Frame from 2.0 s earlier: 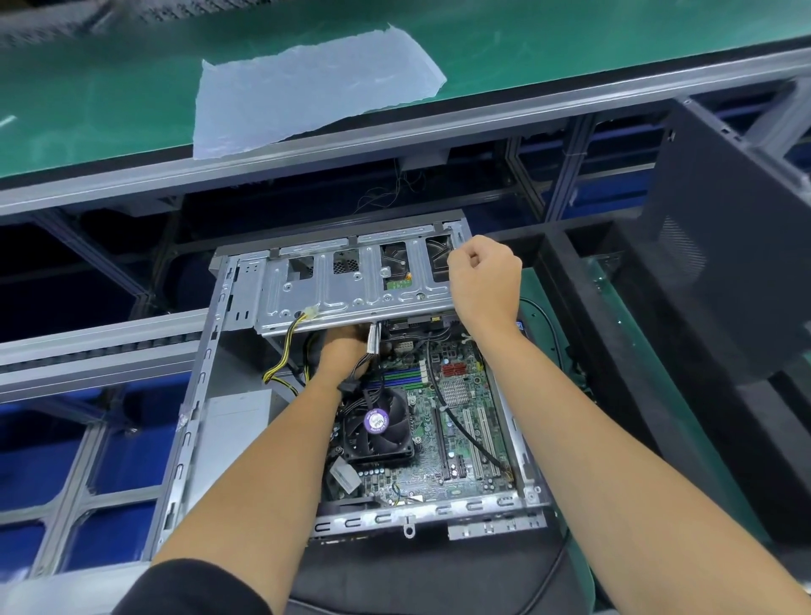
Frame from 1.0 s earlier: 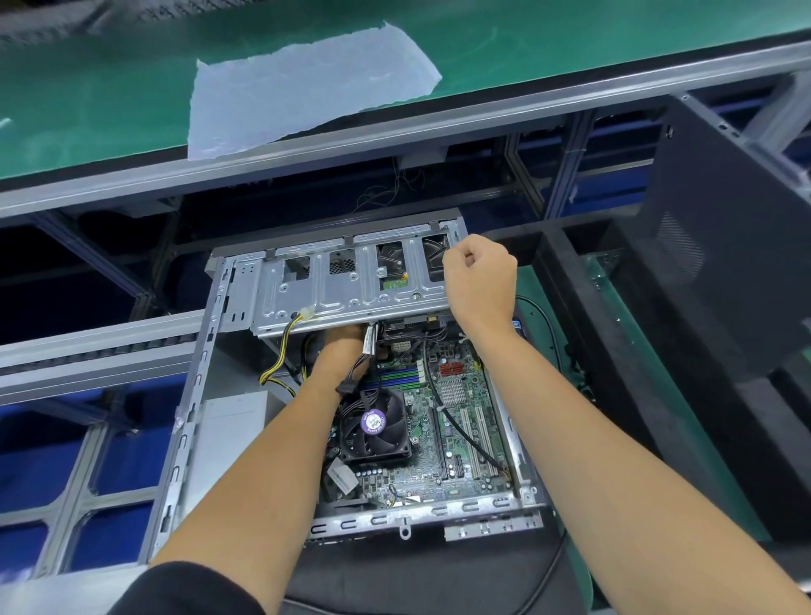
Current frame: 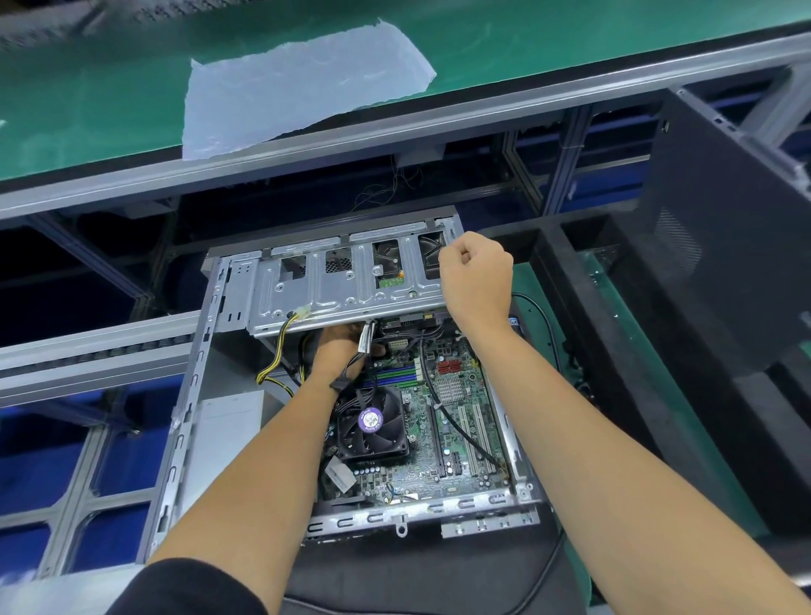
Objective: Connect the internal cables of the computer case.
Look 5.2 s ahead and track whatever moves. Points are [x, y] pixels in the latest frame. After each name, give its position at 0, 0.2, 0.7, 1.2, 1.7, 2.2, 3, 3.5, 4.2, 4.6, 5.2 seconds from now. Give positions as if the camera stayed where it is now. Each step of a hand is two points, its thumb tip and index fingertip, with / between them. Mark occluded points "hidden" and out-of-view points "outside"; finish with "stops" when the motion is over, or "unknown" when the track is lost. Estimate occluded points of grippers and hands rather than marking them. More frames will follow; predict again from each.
left hand: [382, 351]/[372, 338] [376, 344]/[370, 334] [384, 352]/[375, 343] [362, 354]/[361, 362] [343, 352]/[346, 347] [335, 332]/[332, 321] [359, 331]/[353, 347] [340, 332]/[341, 334] [356, 323]/[353, 317] [363, 310]/[361, 317] [371, 333]/[371, 343]

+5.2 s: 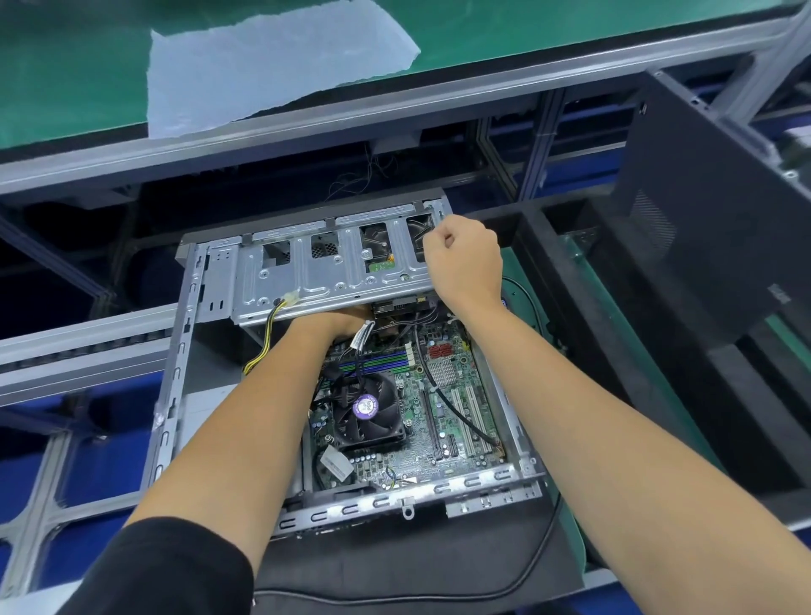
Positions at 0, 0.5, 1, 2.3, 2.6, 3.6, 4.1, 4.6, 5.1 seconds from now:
left hand: [361, 320]/[360, 330] [364, 320]/[364, 332] [373, 326]/[372, 333] [393, 321]/[382, 313] [395, 322]/[389, 310] [373, 325]/[369, 320] [367, 308]/[357, 310] [372, 317]/[372, 322] [377, 324]/[367, 323]

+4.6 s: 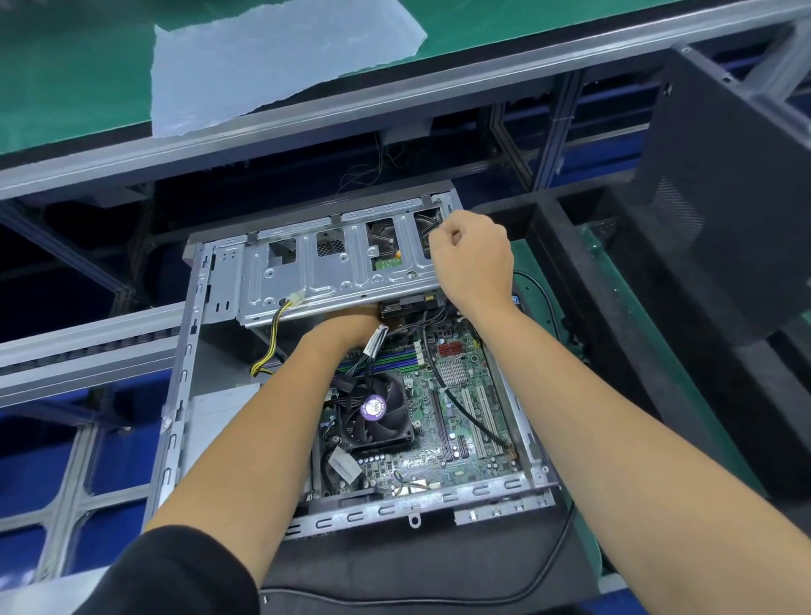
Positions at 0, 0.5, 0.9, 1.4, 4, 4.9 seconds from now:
left hand: [380, 316]/[380, 320] [386, 322]/[376, 321] [384, 322]/[377, 319] [376, 319]/[375, 321] [350, 336]/[354, 301] [361, 307]/[362, 308]

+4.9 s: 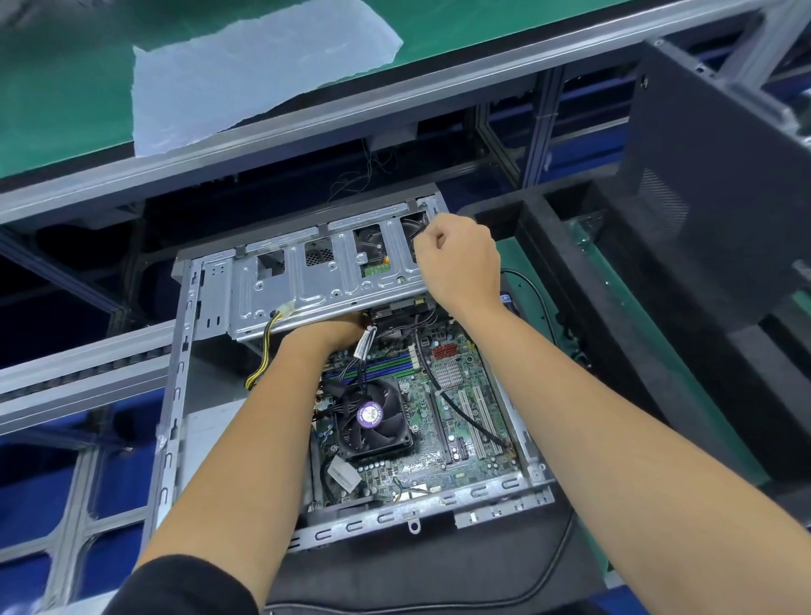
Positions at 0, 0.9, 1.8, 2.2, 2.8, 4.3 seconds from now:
black power cable bundle with white labels: [365, 344] [372, 352] [378, 361] [379, 361] [385, 364] [386, 358]
left hand: [353, 314]/[354, 315] [391, 328]/[369, 348] [369, 336]/[373, 331] [368, 340]/[374, 334] [361, 339]/[377, 340] [387, 312]/[390, 319]

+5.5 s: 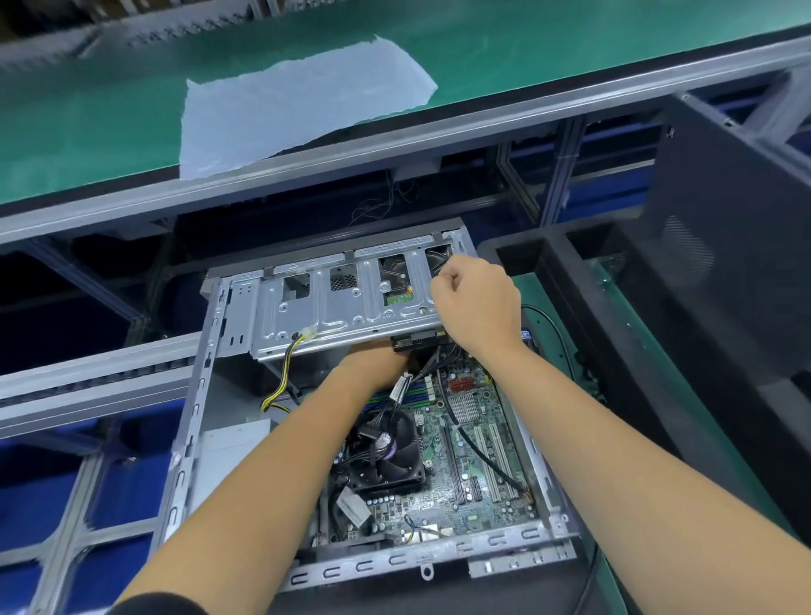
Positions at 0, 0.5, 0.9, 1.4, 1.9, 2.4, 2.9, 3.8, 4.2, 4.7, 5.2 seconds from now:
left hand: [406, 344]/[394, 348] [362, 366]/[376, 371] [383, 356]/[384, 351] [418, 354]/[398, 350] [389, 362]/[385, 370] [401, 349]/[399, 343] [397, 353]/[397, 353] [404, 347]/[388, 350] unknown

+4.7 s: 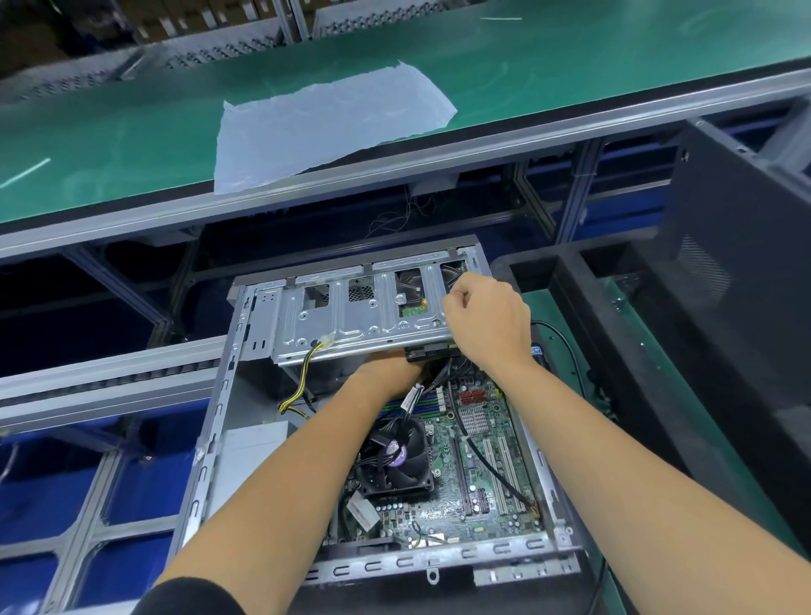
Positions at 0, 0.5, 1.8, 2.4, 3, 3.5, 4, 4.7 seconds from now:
left hand: [423, 354]/[423, 371] [415, 364]/[405, 364] [416, 367]/[408, 362] [417, 368]/[408, 363] [412, 365]/[406, 375] [351, 366]/[338, 366] [343, 375]/[336, 393] [350, 376]/[376, 365]

